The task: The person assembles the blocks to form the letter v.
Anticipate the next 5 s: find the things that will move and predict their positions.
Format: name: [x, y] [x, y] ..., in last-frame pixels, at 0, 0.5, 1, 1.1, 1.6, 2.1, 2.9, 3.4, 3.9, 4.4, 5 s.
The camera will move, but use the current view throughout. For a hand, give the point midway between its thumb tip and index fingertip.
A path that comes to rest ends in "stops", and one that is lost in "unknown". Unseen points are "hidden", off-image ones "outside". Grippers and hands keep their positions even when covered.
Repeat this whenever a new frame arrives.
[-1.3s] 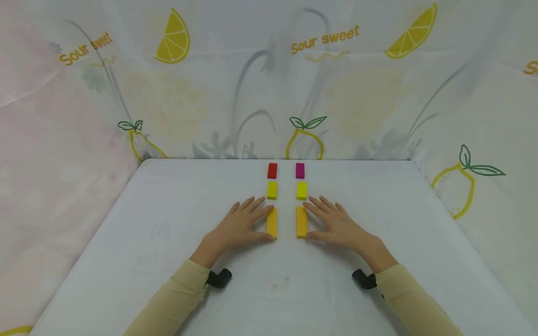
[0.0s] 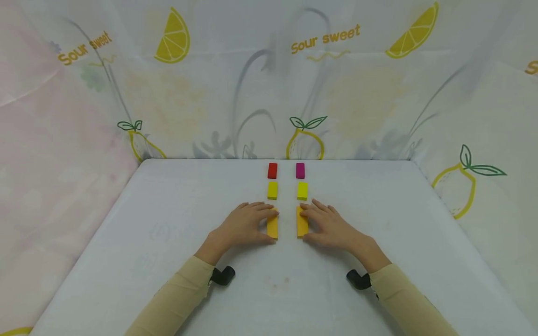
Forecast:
long orange block: [272, 223] [273, 223] [276, 230] [275, 230] [276, 240] stops
long orange block: [302, 222] [302, 222] [302, 222] [302, 222] [302, 222] [302, 222] [302, 222] [302, 220] [304, 224] [302, 230] [298, 240]
left hand: [273, 229] [273, 228] [273, 236] [271, 239] [273, 247] stops

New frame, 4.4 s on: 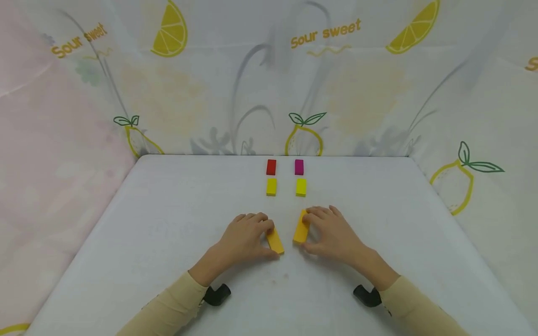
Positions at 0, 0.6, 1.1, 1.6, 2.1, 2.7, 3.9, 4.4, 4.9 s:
long orange block: [301, 227] [297, 237] stops
left hand: [271, 246] [271, 246] [271, 246] [270, 247] [271, 247] [270, 248] [269, 248] [272, 252] [283, 268]
right hand: [298, 235] [295, 245] [293, 246] [291, 246] [290, 246] [290, 247] [289, 240] [298, 224] [306, 216]

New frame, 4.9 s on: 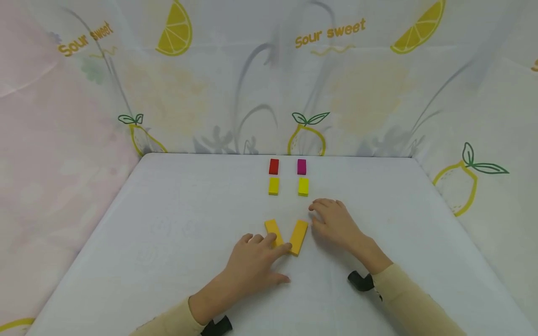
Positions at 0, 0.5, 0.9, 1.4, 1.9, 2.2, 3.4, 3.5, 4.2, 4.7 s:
right hand: [308, 215] [311, 209] [310, 204] [303, 198] [301, 193] [300, 190] [300, 188] [300, 188] [301, 188] [302, 192]

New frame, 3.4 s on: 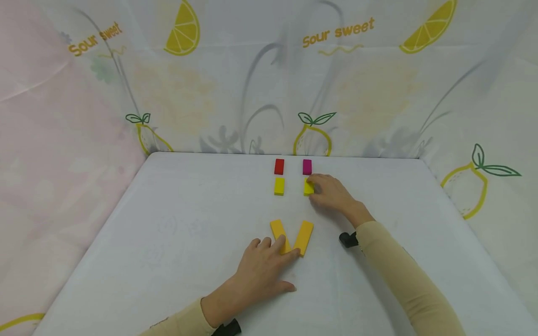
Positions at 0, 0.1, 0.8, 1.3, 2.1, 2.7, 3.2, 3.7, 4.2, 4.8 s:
short yellow block: [308, 187] [308, 187] [310, 188] [310, 191] [313, 198] [314, 205] [313, 209] [312, 210] stops
right hand: [306, 189] [305, 188] [307, 189] [307, 193] [309, 201] [310, 209] [309, 213] stops

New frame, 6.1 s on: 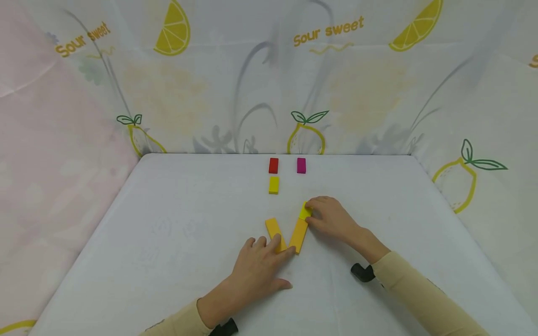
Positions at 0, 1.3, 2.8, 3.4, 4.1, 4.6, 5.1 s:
right hand: [301, 215] [302, 215] [305, 184] [302, 174] [300, 165] stops

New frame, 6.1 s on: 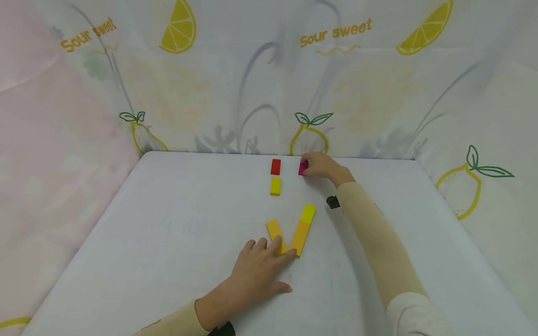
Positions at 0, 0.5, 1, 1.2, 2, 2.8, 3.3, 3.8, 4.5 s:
short magenta block: [303, 167] [306, 167] [308, 168] [308, 171] [310, 179] [312, 186] [314, 190] [314, 194] [314, 196]
right hand: [299, 168] [302, 168] [304, 169] [302, 172] [306, 179] [308, 187] [309, 191] [310, 195] [309, 198]

